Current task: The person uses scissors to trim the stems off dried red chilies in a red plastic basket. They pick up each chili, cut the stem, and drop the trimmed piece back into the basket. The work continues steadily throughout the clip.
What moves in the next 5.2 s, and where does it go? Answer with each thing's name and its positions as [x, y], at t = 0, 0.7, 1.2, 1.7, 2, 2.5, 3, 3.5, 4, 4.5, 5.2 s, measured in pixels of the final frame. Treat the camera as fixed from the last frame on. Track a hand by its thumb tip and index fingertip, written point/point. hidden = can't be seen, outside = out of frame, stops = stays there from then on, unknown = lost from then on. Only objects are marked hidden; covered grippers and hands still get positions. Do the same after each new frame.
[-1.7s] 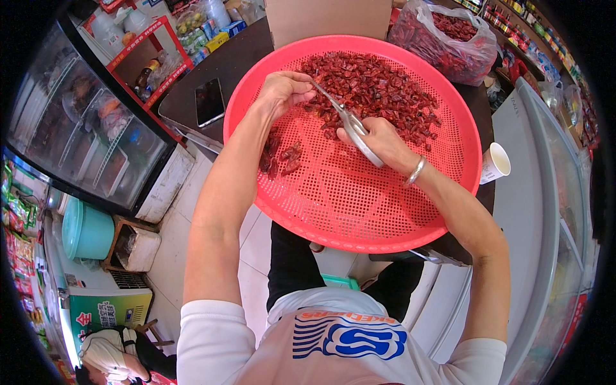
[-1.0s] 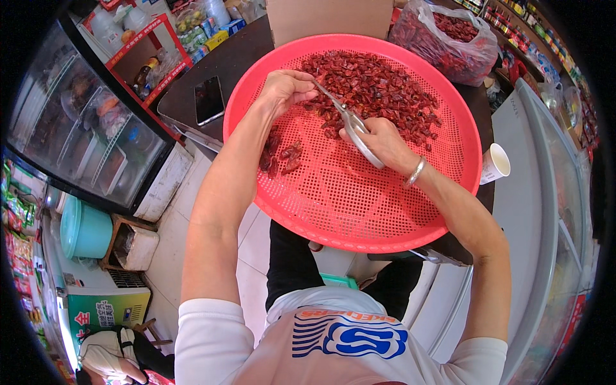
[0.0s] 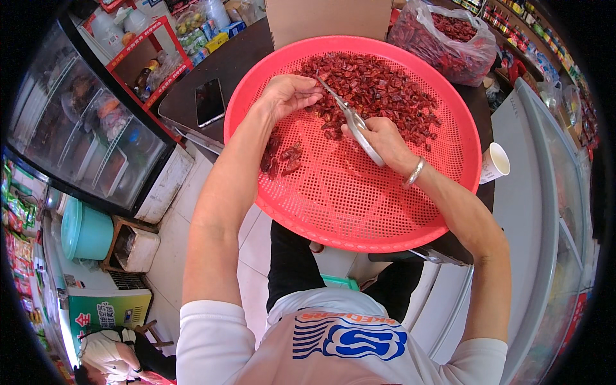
left hand: [312, 80]/[315, 81] [313, 80]/[316, 81] [311, 81]/[314, 83] [313, 83]/[315, 83] [314, 83]/[315, 84] [314, 83]/[315, 84] [314, 84]/[316, 84] [314, 84]/[316, 85] [314, 84]/[316, 85] [315, 87]/[317, 88] [298, 70]/[301, 71]

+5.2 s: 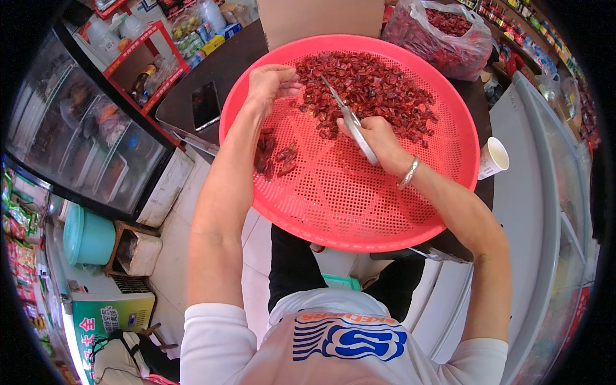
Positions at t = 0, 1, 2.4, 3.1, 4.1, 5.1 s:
metal scissors: [347, 115] [345, 117] [338, 123] [339, 120] stops
dried red chili: hidden [259, 131] [301, 90] [302, 87] [305, 85] [310, 85]
left hand: [292, 71]/[294, 71] [272, 132]/[265, 123] [294, 84]/[295, 78] [297, 83]/[297, 79] [298, 82]/[300, 79] [305, 81]/[308, 85]
right hand: [338, 121]/[360, 146] [336, 123]/[357, 147] [326, 135]/[349, 151] [328, 130]/[351, 149] stops

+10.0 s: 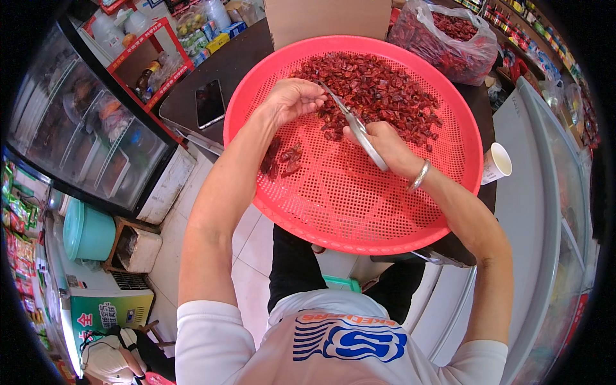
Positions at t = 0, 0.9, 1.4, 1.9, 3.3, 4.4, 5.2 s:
dried red chili: hidden hidden hidden hidden [274, 120] [279, 136] [303, 74]
left hand: [320, 89]/[321, 89] [302, 81]/[304, 78] [305, 129]/[299, 125] [277, 127]/[270, 119] [271, 107]/[273, 100] [284, 127]/[282, 119] [298, 65]/[301, 65]
right hand: [344, 130]/[365, 152] [344, 125]/[363, 148] [343, 126]/[361, 148] [345, 127]/[362, 149] [344, 131]/[356, 147] [344, 132]/[358, 145] [350, 119]/[360, 139]

